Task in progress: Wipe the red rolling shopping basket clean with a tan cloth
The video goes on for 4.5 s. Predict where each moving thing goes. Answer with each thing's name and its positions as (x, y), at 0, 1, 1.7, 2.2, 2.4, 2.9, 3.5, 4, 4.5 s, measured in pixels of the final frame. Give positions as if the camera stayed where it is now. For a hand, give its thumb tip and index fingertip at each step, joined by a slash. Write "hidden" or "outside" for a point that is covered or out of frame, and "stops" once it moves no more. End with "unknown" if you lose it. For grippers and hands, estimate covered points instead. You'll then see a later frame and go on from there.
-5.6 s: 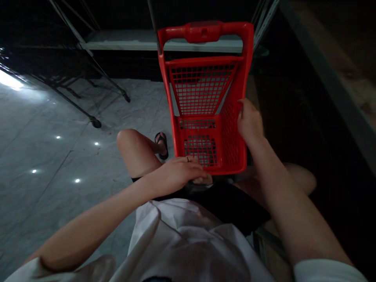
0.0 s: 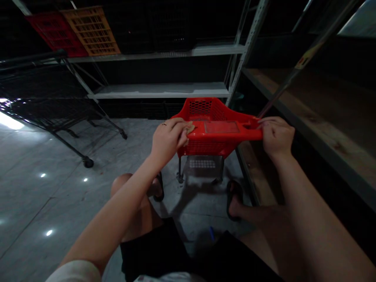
red rolling shopping basket: (209, 129) (214, 121) (228, 122) (238, 121) (240, 121) (239, 122) (215, 128) (192, 130) (194, 129)
tan cloth: (188, 130) (244, 124) (263, 131) (295, 123) (301, 114) (267, 137) (245, 154) (244, 134) (217, 139)
left hand: (187, 128)/(189, 126) (236, 145)/(251, 100) (226, 141)/(226, 114) (220, 140)/(209, 131) (221, 140)/(209, 132) (244, 153)/(229, 141) (220, 157)/(215, 148) (184, 143)/(182, 136) (194, 143)/(191, 145)
right hand: (263, 124)/(256, 133) (236, 129)/(252, 103) (261, 138)/(262, 118) (299, 132)/(302, 112) (304, 120)/(309, 101) (263, 147)/(275, 129) (243, 167)/(252, 150) (250, 143)/(246, 127) (208, 146)/(202, 135)

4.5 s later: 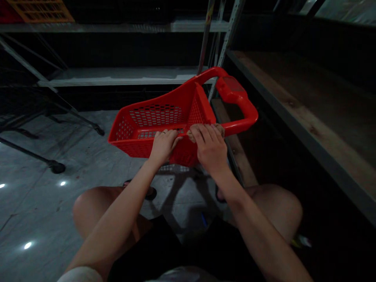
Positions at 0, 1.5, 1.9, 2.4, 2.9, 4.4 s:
red rolling shopping basket: (179, 121) (202, 127) (205, 121) (200, 126) (202, 115) (201, 110)
tan cloth: (206, 132) (226, 137) (186, 168) (242, 123) (192, 139) (236, 108)
left hand: (181, 137)/(177, 139) (183, 165)/(177, 166) (183, 163)/(178, 163) (171, 165)/(166, 166) (183, 147)/(183, 138) (200, 128)/(202, 122)
right hand: (196, 140)/(189, 128) (233, 143)/(223, 133) (194, 164)/(184, 153) (244, 131)/(239, 120) (197, 144)/(190, 136) (239, 116)/(235, 106)

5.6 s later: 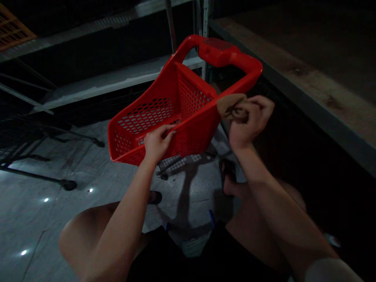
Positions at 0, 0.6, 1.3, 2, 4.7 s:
tan cloth: (233, 108) (205, 156) (209, 141) (202, 143) hidden
left hand: (174, 132)/(176, 126) (173, 134)/(176, 129) (180, 128)/(183, 124) (179, 129)/(180, 125) (187, 129)/(191, 122)
right hand: (236, 112)/(231, 109) (211, 159)/(204, 154) (209, 146)/(210, 139) (206, 144)/(206, 137) unknown

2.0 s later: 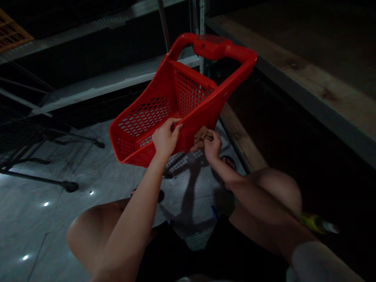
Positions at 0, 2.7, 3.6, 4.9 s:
tan cloth: (201, 139) hidden (181, 131) (199, 123)
left hand: (179, 125)/(180, 121) (186, 125)/(190, 118) (160, 144)/(163, 136) (169, 142)/(172, 135)

